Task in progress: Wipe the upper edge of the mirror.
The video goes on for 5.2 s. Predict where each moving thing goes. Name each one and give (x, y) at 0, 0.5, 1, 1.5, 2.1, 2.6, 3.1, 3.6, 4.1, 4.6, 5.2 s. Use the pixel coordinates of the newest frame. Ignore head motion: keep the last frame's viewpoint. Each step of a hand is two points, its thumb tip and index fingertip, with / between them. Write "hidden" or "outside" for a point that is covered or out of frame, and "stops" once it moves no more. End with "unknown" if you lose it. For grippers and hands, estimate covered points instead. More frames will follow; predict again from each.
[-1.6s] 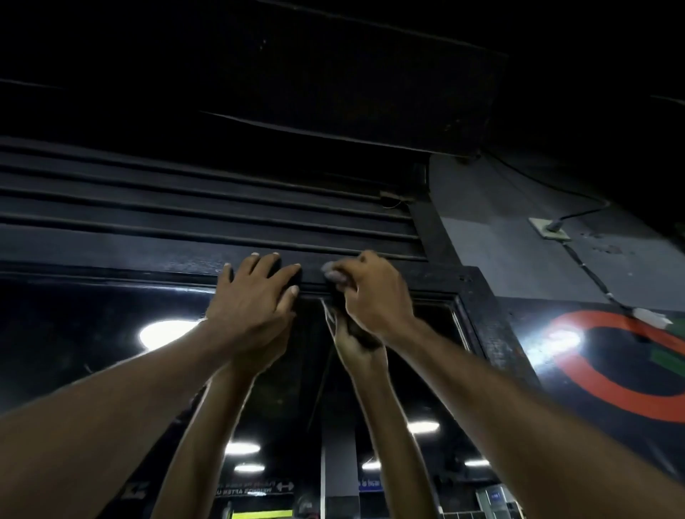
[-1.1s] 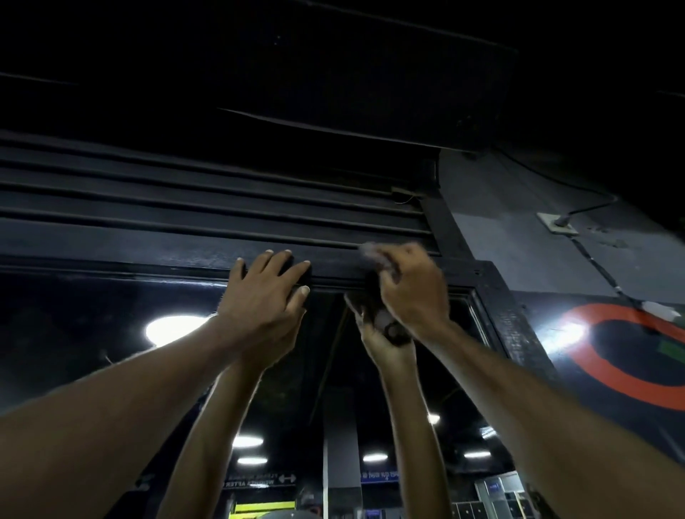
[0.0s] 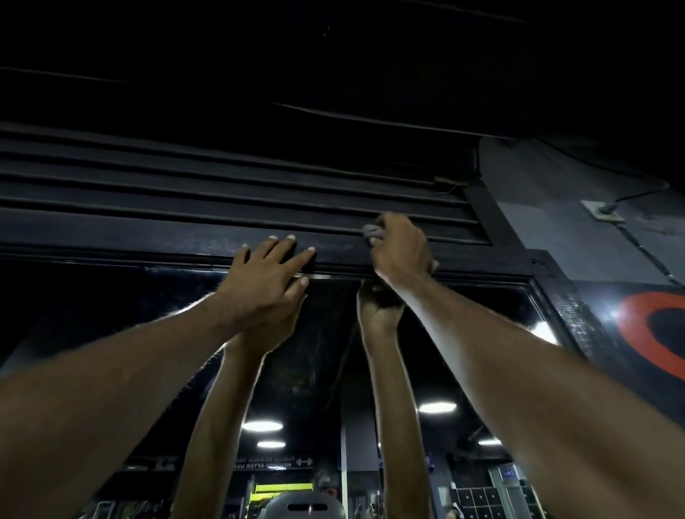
gray cleaning cloth: (375, 233) (368, 274) (313, 243) (300, 264) (298, 243) (302, 212) (280, 228) (241, 234) (196, 265) outside hidden
left hand: (307, 274)/(309, 242) (299, 280)/(305, 247) (255, 270)/(257, 236) (239, 277)/(245, 242) (214, 271)/(220, 239) (193, 265)/(198, 232) (180, 267)/(189, 233) (172, 262)/(182, 230) (147, 279)/(162, 248) outside unknown
right hand: (379, 239)/(377, 233) (366, 287)/(363, 269) (317, 247)/(307, 239) (298, 272)/(296, 256) (307, 253)/(301, 239) (304, 227)/(301, 210) (275, 246)/(282, 224) (247, 258)/(225, 241) (207, 290)/(182, 265) outside unknown

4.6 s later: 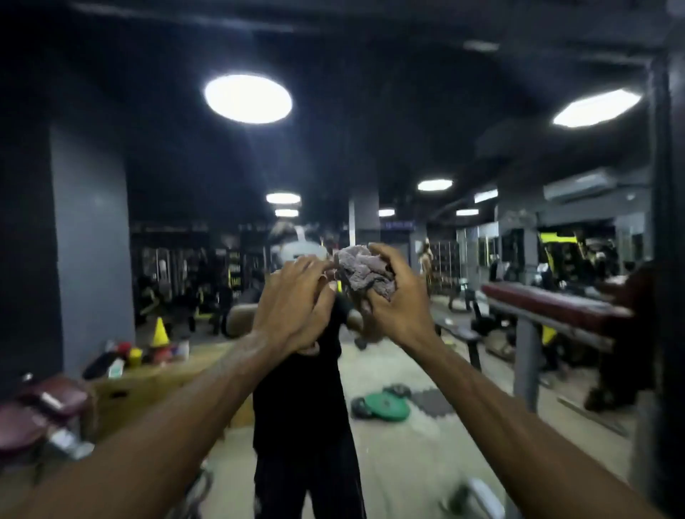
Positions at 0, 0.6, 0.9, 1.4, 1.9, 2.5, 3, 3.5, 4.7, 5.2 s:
gray cleaning cloth: (365, 271) outside outside outside outside outside outside outside outside outside
left hand: (332, 282)/(332, 269) outside outside outside outside outside outside outside outside outside
right hand: (363, 291)/(366, 248) outside outside outside outside outside outside outside outside outside

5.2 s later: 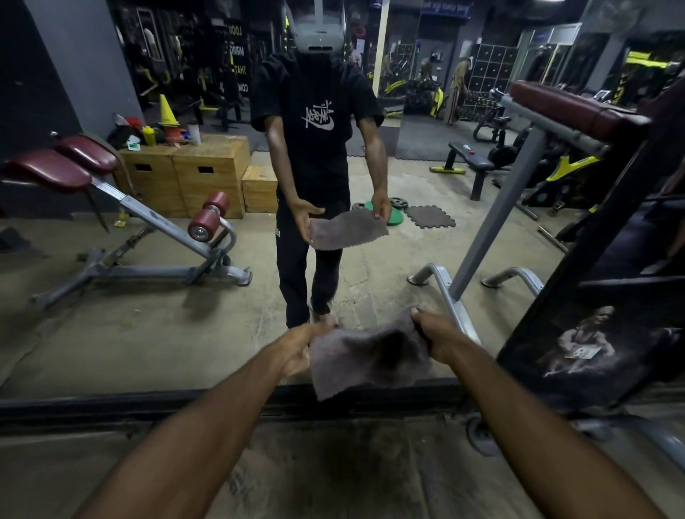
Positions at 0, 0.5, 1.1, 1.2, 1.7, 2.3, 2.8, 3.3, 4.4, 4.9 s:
gray cleaning cloth: (369, 355) (352, 350) (342, 338) (343, 328) (351, 326) (356, 306) (356, 294) outside outside outside
left hand: (336, 328)/(341, 332) (309, 328)/(301, 305) (292, 311)/(294, 322) (302, 308)/(306, 321) (324, 289)/(340, 308) (337, 299)/(345, 299) (333, 285)/(340, 282) (350, 16)/outside outside outside
right hand: (410, 315)/(403, 319) (396, 322)/(406, 317) (391, 313)/(384, 321) (385, 309)/(386, 321) (354, 315)/(347, 304) (374, 289)/(358, 299) (361, 283)/(354, 290) outside outside outside

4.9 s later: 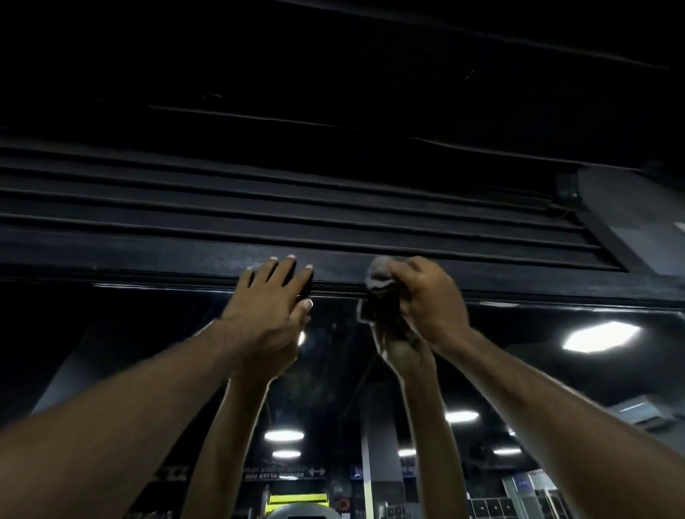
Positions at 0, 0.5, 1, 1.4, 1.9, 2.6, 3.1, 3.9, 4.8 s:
gray cleaning cloth: (382, 276) (389, 276) (307, 232) (326, 265) (218, 241) (223, 229) (169, 273) (120, 261) (28, 264)
left hand: (310, 299)/(307, 259) (311, 291)/(309, 261) (266, 287)/(266, 254) (224, 298)/(230, 263) (184, 286)/(190, 249) (110, 281)/(121, 247) (75, 286)/(101, 251) (4, 284)/(29, 251) outside
right hand: (401, 289)/(385, 266) (383, 282)/(396, 262) (319, 249)/(311, 229) (337, 292)/(338, 251) (233, 253)/(227, 231) (225, 243)/(231, 221) (165, 296)/(166, 264) (121, 284)/(120, 254) (15, 295)/(23, 259)

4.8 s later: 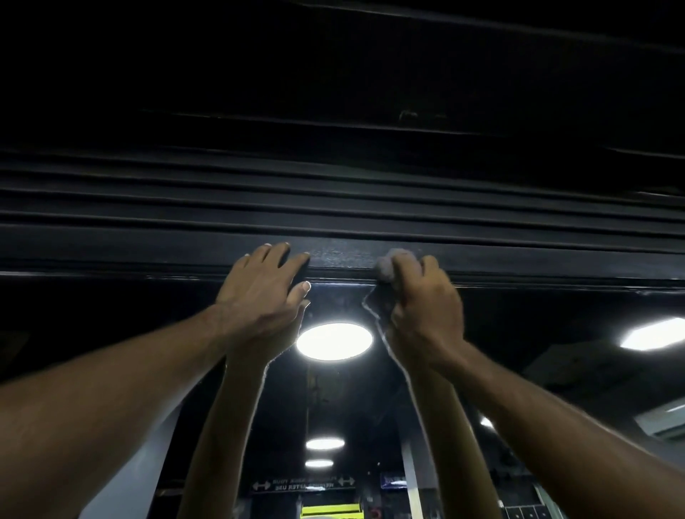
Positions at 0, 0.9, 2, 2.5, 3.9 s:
gray cleaning cloth: (395, 265) (299, 262) (249, 209) (203, 253) (11, 226)
left hand: (307, 280)/(305, 247) (239, 278)/(243, 248) (133, 272)/(142, 239) (74, 291)/(93, 246) outside
right hand: (380, 293)/(391, 261) (280, 300)/(294, 258) (255, 236)/(262, 206) (187, 283)/(204, 251) (8, 237)/(27, 221)

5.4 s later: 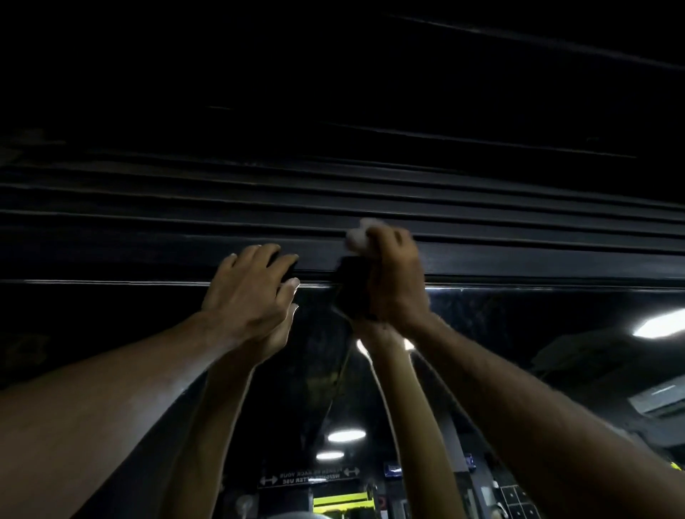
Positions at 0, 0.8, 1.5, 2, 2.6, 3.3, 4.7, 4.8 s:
gray cleaning cloth: (365, 238) (263, 266) (274, 264) (248, 234) (261, 252) (86, 244) (11, 204) outside
left hand: (294, 281)/(291, 257) (216, 282)/(222, 253) (160, 296)/(169, 253) (154, 287)/(160, 248) (99, 289)/(111, 245) (11, 274)/(32, 241) outside outside
right hand: (368, 255)/(366, 235) (261, 284)/(272, 261) (268, 283)/(272, 266) (249, 259)/(255, 237) (249, 281)/(267, 249) (90, 278)/(92, 248) (12, 239)/(19, 208) outside

